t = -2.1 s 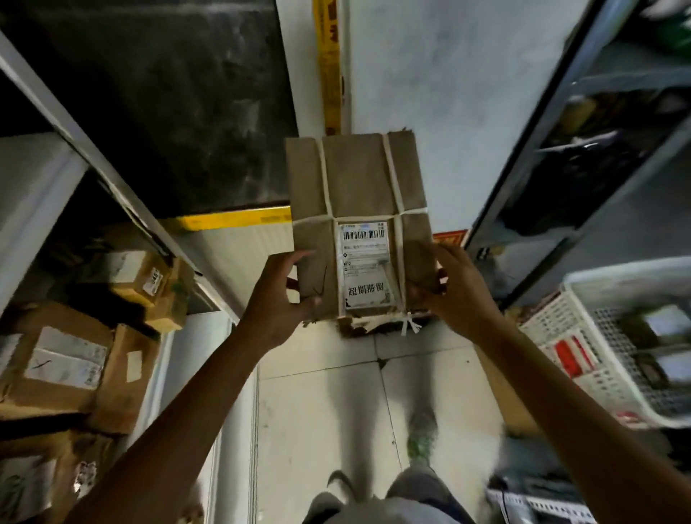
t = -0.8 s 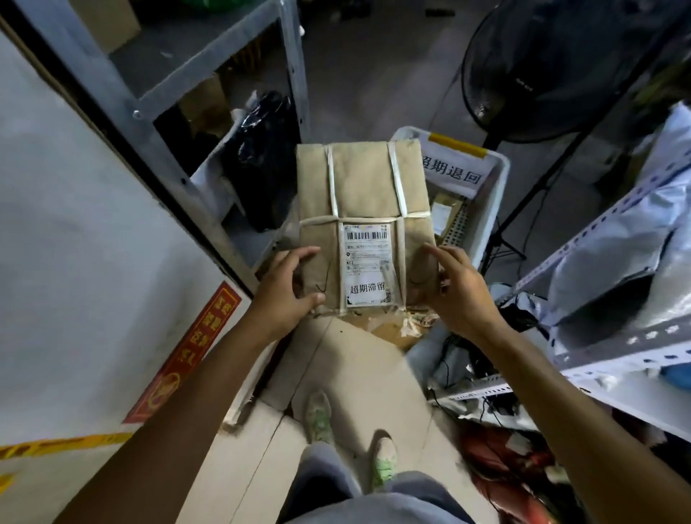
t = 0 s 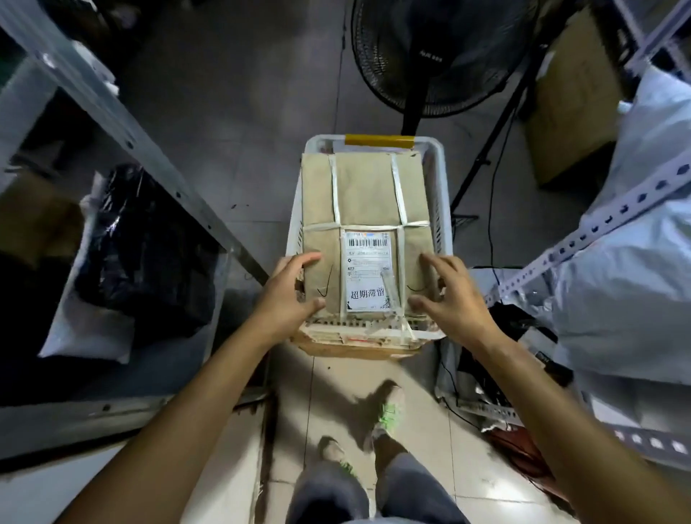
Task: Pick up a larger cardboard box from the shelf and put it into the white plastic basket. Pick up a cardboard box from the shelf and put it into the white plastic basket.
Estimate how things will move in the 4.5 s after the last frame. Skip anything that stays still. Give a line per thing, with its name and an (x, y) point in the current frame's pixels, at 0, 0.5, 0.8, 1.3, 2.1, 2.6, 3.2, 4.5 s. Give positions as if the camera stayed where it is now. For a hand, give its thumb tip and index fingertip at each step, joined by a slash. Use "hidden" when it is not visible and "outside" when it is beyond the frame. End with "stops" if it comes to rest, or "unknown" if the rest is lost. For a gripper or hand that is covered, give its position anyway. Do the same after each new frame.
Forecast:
flat brown cardboard box tied with white string: (367, 232) (387, 215) (379, 239) (359, 276) (357, 281) (356, 282) (356, 282) hidden
left hand: (323, 301)/(321, 255) (349, 255)/(352, 223) (342, 273)/(350, 246) (330, 307)/(338, 284) (333, 311)/(334, 290) (347, 269)/(346, 261) (326, 168)/(322, 159) outside
right hand: (408, 298)/(423, 249) (411, 259)/(425, 228) (399, 279)/(412, 253) (381, 309)/(390, 286) (373, 312)/(376, 296) (382, 271)/(386, 265) (388, 170)/(399, 166) outside

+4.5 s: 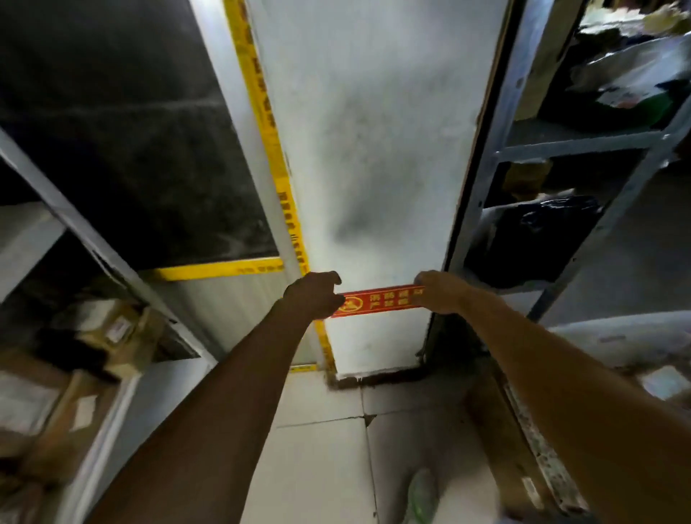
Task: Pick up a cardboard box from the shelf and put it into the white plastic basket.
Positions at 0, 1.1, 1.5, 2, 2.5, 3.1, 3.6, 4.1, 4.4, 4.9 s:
blue and tan checkered cardboard box: hidden outside outside outside outside outside outside outside outside (28, 209)
left hand: (345, 296)/(337, 281) (10, 405)/outside outside outside outside outside outside outside outside (28, 256)/outside
right hand: (408, 301)/(416, 292) (109, 303)/(107, 296) (25, 307)/(13, 294) outside outside outside outside outside outside (79, 215)/(63, 172)

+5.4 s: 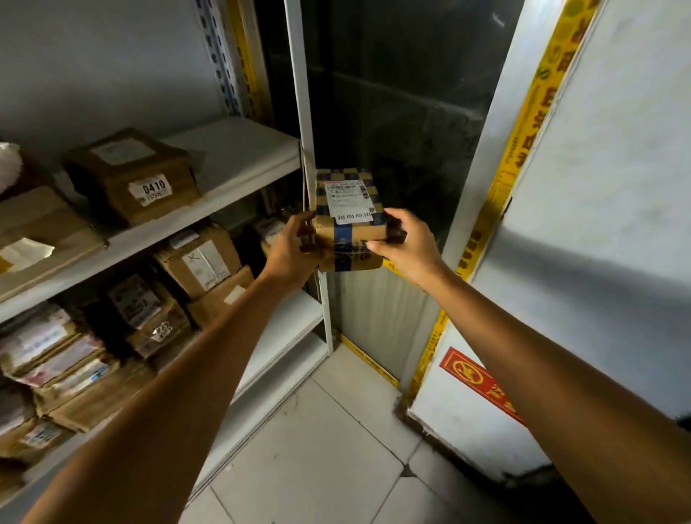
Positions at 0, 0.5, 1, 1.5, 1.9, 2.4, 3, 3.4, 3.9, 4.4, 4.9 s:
blue and tan checkered cardboard box: (350, 218) (380, 243) (381, 291) (431, 371) (587, 512) outside outside outside outside outside outside
left hand: (322, 255)/(312, 216) (346, 278)/(342, 237) (338, 316)/(344, 277) (365, 390)/(386, 342) (491, 509)/(533, 461) outside outside outside outside outside outside
right hand: (368, 245)/(384, 211) (397, 274)/(419, 242) (375, 329)/(403, 306) (400, 425)/(436, 405) outside outside outside outside outside outside outside

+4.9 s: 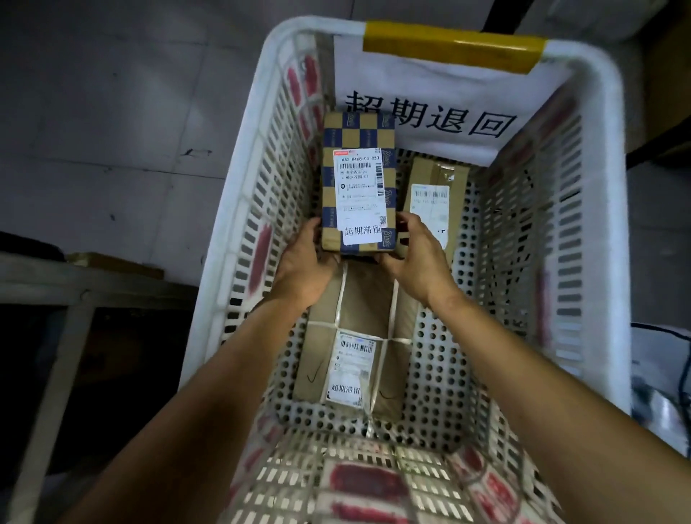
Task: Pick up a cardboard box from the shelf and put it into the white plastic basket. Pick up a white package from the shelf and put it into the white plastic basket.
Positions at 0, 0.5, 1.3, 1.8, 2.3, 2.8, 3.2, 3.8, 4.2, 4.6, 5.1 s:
left hand: (340, 258)/(324, 217) (302, 207)/(294, 160) unknown
right hand: (375, 254)/(394, 214) (472, 185)/(492, 135) unknown

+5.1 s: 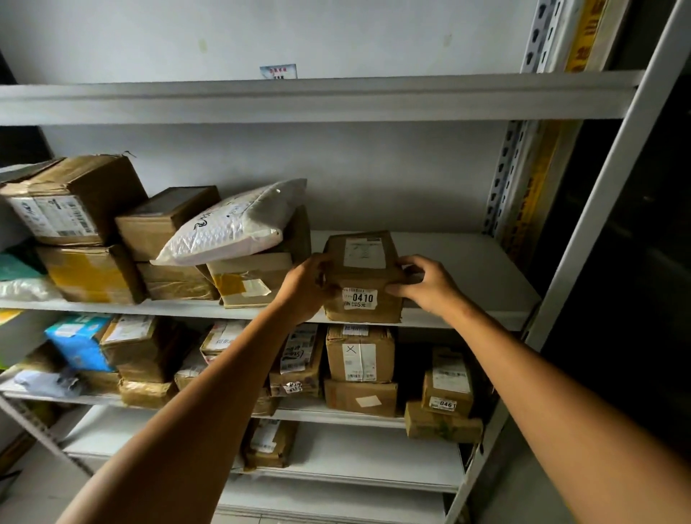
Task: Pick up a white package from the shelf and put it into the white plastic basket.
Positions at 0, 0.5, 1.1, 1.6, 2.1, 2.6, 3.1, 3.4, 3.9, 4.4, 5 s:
brown cardboard box with 0410 label: (363, 277) (364, 276) (374, 299) (371, 313) (349, 336) (345, 327) (343, 323) (359, 320) (377, 323) (377, 316) (443, 292)
left hand: (336, 293)/(329, 258) (340, 302)/(328, 259) (349, 335)/(338, 287) (335, 351)/(327, 295) (301, 382)/(295, 313) (295, 394)/(288, 319) (296, 386)/(284, 314) (312, 367)/(295, 298) (341, 358)/(319, 286) (336, 353)/(316, 285) (406, 317)/(395, 264)
right hand: (386, 290)/(394, 262) (384, 298)/(396, 262) (395, 336)/(412, 289) (391, 357)/(415, 306) (362, 392)/(403, 336) (362, 399)/(407, 338) (364, 395)/(406, 335) (381, 380)/(421, 328) (408, 374)/(441, 322) (405, 363)/(442, 308) (474, 331)/(507, 287)

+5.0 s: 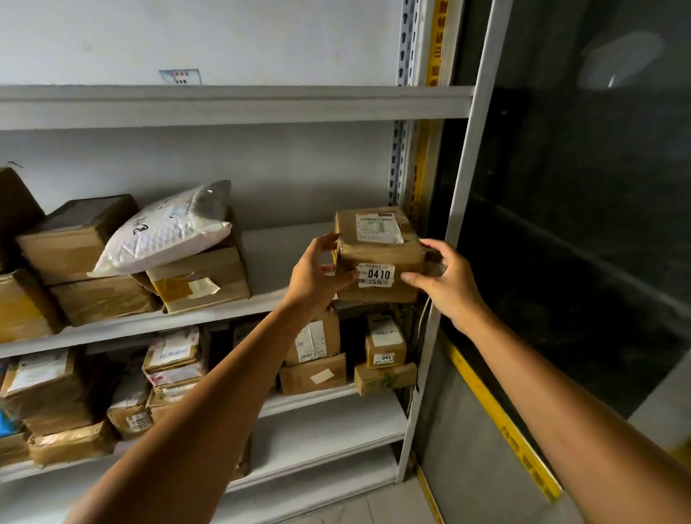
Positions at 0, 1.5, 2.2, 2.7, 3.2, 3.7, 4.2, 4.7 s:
brown cardboard box with 0410 label: (377, 254) (390, 228) stops
white padded mailer package: (167, 230) (167, 230) (167, 230) (167, 230) (167, 230) (189, 225) stops
left hand: (355, 276)/(338, 238) (379, 237)/(365, 218) (340, 266)/(335, 248) (232, 316)/(219, 293) (121, 289)/(110, 269) (138, 243)/(119, 220) (147, 267)/(130, 234) (145, 264)/(128, 229)
right hand: (406, 273)/(421, 239) (407, 242)/(420, 220) (404, 267)/(410, 255) (329, 283)/(335, 264) (232, 240)/(248, 228) (185, 213)/(203, 199) (201, 249)/(207, 215) (200, 252)/(204, 213)

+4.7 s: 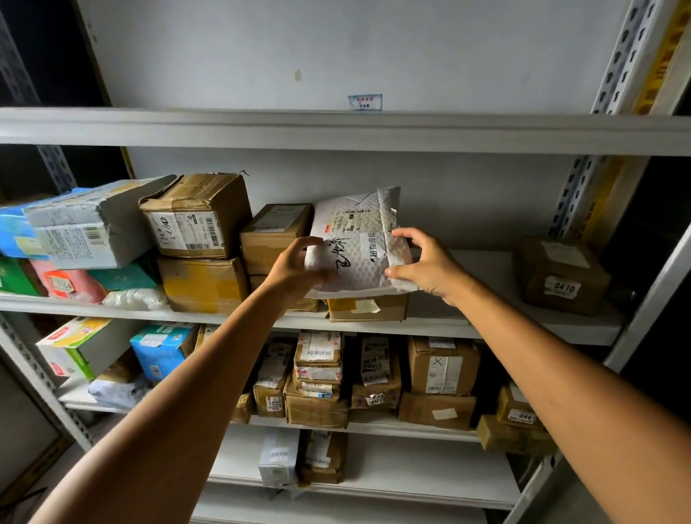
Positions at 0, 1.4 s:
white padded mailer package: (357, 243) (510, 275)
left hand: (340, 275)/(327, 241) (494, 337)/(484, 282)
right hand: (386, 272)/(391, 235) (562, 346)/(592, 296)

